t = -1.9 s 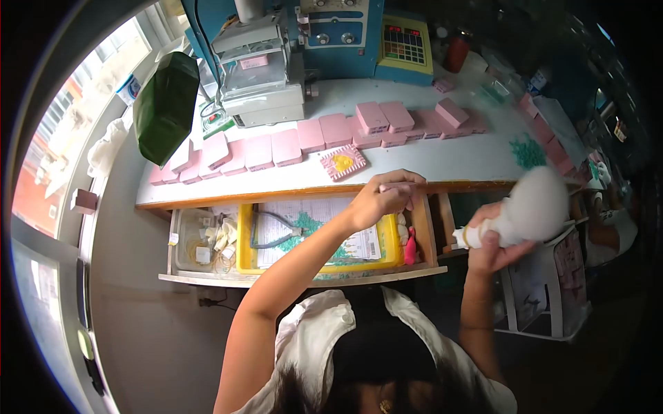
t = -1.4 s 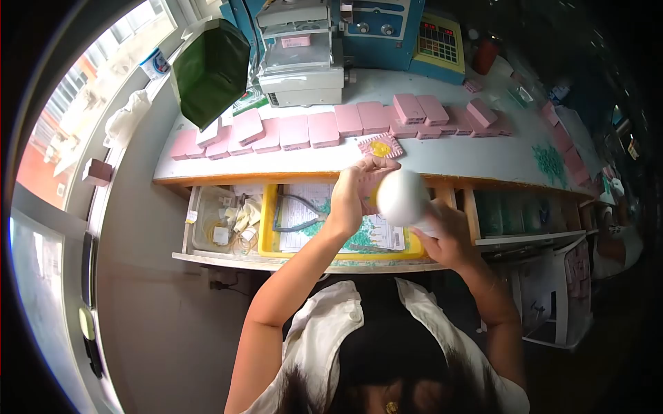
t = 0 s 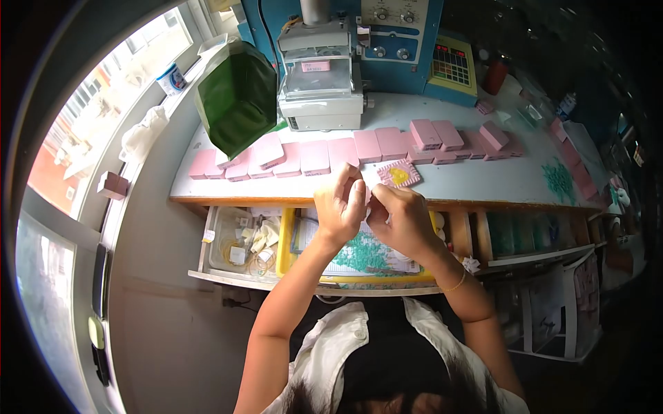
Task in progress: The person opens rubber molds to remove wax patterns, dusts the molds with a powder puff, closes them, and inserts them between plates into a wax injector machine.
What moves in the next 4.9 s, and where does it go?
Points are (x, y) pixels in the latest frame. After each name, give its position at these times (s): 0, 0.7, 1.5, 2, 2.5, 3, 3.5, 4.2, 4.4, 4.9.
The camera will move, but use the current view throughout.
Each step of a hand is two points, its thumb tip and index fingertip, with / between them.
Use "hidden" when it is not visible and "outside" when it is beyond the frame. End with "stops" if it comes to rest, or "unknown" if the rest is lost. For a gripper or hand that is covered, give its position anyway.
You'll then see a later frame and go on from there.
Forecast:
pink rubber mold lower half: (398, 174) (398, 174) (397, 182) (411, 180) (422, 186) (421, 184) (387, 202) (325, 105) (312, 89) (320, 66)
pink rubber mold upper half: (363, 195) (358, 186) (342, 181) (409, 171) (423, 179) (421, 179) (388, 196) (327, 95) (315, 81) (321, 62)
clear acrylic plate: (317, 80) (317, 80) (317, 80) (317, 80) (320, 84) (333, 170) (377, 222) (330, 137) (316, 115) (322, 80)
labeled pink rubber mold block: (316, 66) (316, 66) (316, 66) (316, 66) (315, 67) (324, 147) stops
left hand: (362, 181)/(360, 182) (345, 162)/(354, 169) (341, 187)/(343, 176) (414, 181)/(407, 166) (294, 89)/(307, 97) (292, 178)/(312, 195) (363, 265)/(376, 254) (300, 167)/(325, 171) (278, 140)/(301, 144) (295, 90)/(307, 93)
right hand: (371, 214)/(380, 206) (364, 200)/(371, 193) (398, 202)/(394, 186) (420, 181)/(424, 169) (423, 185)/(435, 171) (418, 196)/(430, 174) (392, 218)/(400, 188) (408, 177)/(411, 163) (406, 180)/(407, 169) (409, 180)/(410, 172)

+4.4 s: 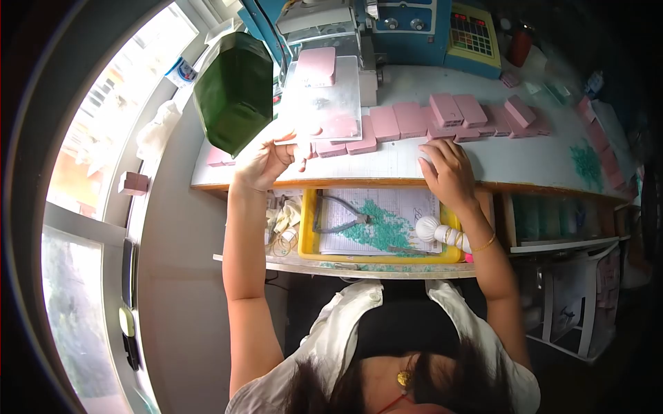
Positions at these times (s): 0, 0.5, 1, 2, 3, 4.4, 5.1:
pink rubber mold lower half: (316, 72) (327, 45) hidden hidden hidden hidden hidden
pink rubber mold upper half: (316, 64) (326, 41) hidden hidden hidden hidden hidden
clear acrylic plate: (321, 100) (329, 59) stops
pink rubber mold block: (244, 142) (244, 142) (244, 142) (204, 131) (222, 154) (227, 153) (227, 153)
pink mold half with yellow cavity: (540, 128) (540, 128) (540, 128) (540, 128) (534, 131) (442, 176) (449, 171)
pink mold half with insert hole: (540, 122) (540, 122) (540, 122) (540, 122) (536, 125) (441, 167) (450, 163)
left hand: (285, 129)/(310, 129) (302, 72)/(316, 73) (333, 97)/(325, 84) (212, 132)/(203, 119) (220, 140)/(214, 133) (421, 188)/(434, 159) (425, 185)/(444, 172)
right hand: (425, 160)/(425, 148) (428, 160)/(429, 151) (429, 163)/(432, 158) (427, 159)/(423, 153) (540, 136)/(545, 121) (462, 182)/(458, 168) (488, 149)/(491, 152)

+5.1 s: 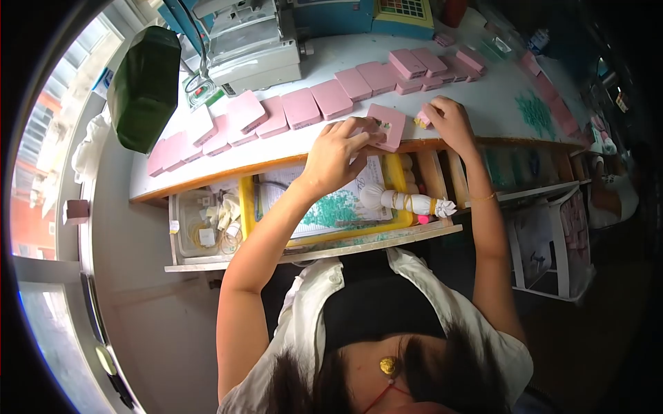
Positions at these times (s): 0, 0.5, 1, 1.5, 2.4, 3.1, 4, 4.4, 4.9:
pink mold half with yellow cavity: (384, 132) (379, 132) (382, 131) (345, 158) (282, 222) (288, 215) (316, 229) (323, 232) (313, 208)
pink mold half with insert hole: (385, 124) (379, 123) (395, 97) stops
green wax pattern: hidden hidden (381, 130) (348, 157) (300, 209) (298, 207) (339, 182) (506, 125) (517, 43)
left hand: (361, 152)/(380, 135) (348, 164)/(370, 144) (361, 164)/(377, 141) (351, 169)/(359, 180) (267, 198)/(301, 165) (273, 173)/(308, 165) (328, 229)/(333, 206) (324, 234)/(338, 214) (315, 220)/(314, 200)
right hand: (426, 107)/(429, 110) (385, 142)/(390, 132) (412, 87)/(411, 84) (364, 176)/(372, 136) (324, 198)/(316, 188) (316, 201)/(314, 196) (358, 187)/(360, 191) (508, 124)/(505, 123) (513, 41)/(515, 39)

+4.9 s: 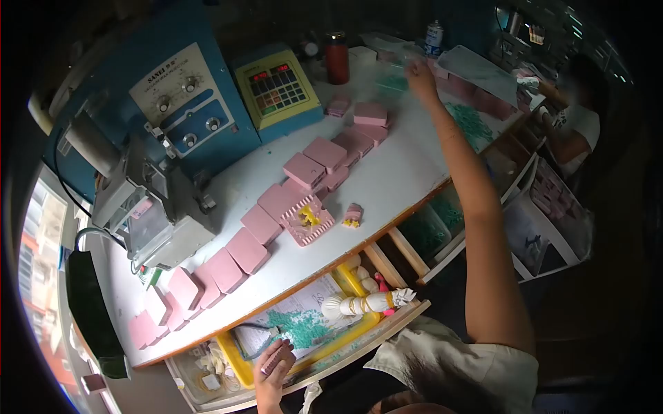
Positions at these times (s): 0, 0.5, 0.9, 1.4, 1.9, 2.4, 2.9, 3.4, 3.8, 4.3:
white cloth powder puff: (365, 304) (350, 308) (372, 356) (296, 338) (356, 288) (350, 253) (305, 253) (356, 194) (387, 194) (387, 194)
pink mold half with yellow cavity: (276, 358) (275, 357) (265, 350) (265, 339) (286, 280) stops
pink mold half with insert hole: (308, 219) (308, 219) (308, 219) (308, 219) (307, 217) (296, 279) (285, 281) (259, 285) (266, 328) (292, 345)
small pink and yellow mold insert: (352, 215) (352, 215) (352, 215) (352, 215) (352, 215) (352, 215) (352, 215) (352, 215) (345, 251) (308, 323)
left hand: (285, 361)/(279, 340) (253, 347)/(270, 324) (232, 329)/(266, 324) (251, 319)/(262, 312) (319, 227)/(301, 204) (315, 288)/(260, 256) (312, 283)/(240, 259) (263, 293)/(231, 261) (281, 336)/(272, 314) (314, 350)/(308, 332)
right hand: (405, 65)/(406, 61) (362, 322)/(342, 305) (369, 384)/(362, 351) (312, 348)/(285, 331) (360, 309)/(362, 272) (347, 290)/(358, 225) (332, 267)/(296, 255) (370, 207)/(343, 187) (350, 259)/(333, 253) (305, 337)/(298, 341)

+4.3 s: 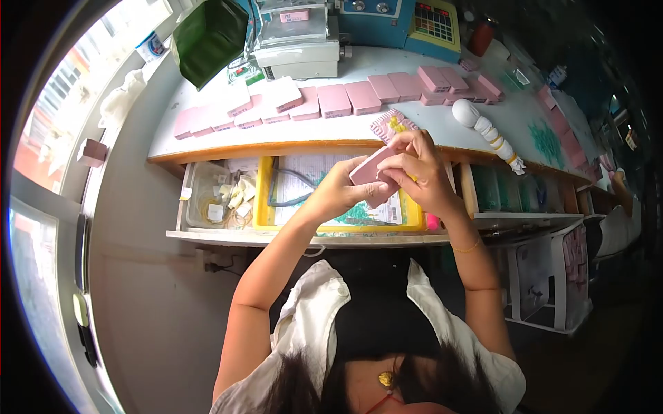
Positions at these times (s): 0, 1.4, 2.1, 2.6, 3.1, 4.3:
pink mold half with yellow cavity: (392, 125) (392, 125) (392, 125) (392, 125) (402, 117) (383, 131)
pink mold half with insert hole: (374, 171) (362, 138) (360, 145) (362, 150) (343, 126) (343, 125)
small pink and yellow mold insert: (394, 166) (382, 133) hidden hidden hidden hidden
left hand: (390, 186)/(387, 174) (361, 136)/(369, 133) (356, 124)/(368, 127) (354, 125)/(362, 134) (327, 110)/(341, 112) (326, 109)/(341, 105)
right hand: (390, 170)/(387, 165) (382, 148)/(380, 126) (369, 157)/(363, 151) (371, 157)/(362, 148) (419, 127)/(418, 111) (378, 154)/(376, 114)

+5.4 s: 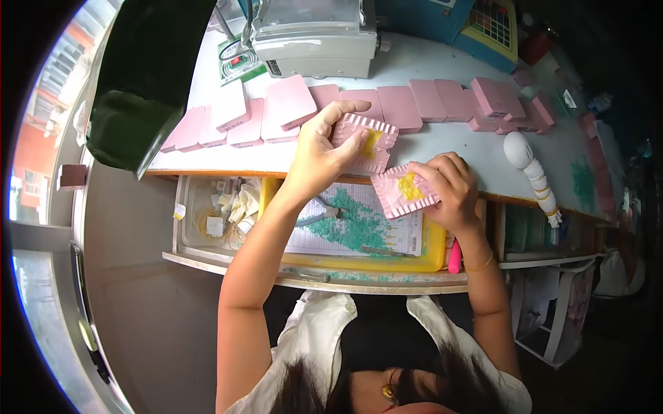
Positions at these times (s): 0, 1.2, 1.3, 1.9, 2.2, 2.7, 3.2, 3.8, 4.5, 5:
pink mold half with yellow cavity: (405, 189) (413, 171) (413, 170) (413, 170) (405, 183) stops
pink mold half with insert hole: (365, 143) (351, 120) (351, 121) (355, 122) (370, 140) (367, 147) (363, 135) (364, 140) (365, 149) (356, 148)
left hand: (367, 134)/(368, 112) (335, 135)/(336, 86) (335, 133)/(336, 85) (342, 140)/(340, 87) (361, 153)/(369, 105) (360, 148)/(362, 109) (351, 149)/(349, 103) (357, 148)/(358, 101) (360, 141)/(359, 107) (354, 150)/(354, 107)
right hand: (422, 190)/(415, 164) (435, 176)/(425, 145) (435, 177)/(426, 145) (434, 176)/(426, 145) (423, 183)/(416, 155) (421, 182)/(419, 155) (420, 180)/(413, 156) (417, 182)/(416, 156) (426, 181)/(418, 157) (425, 184)/(419, 158)

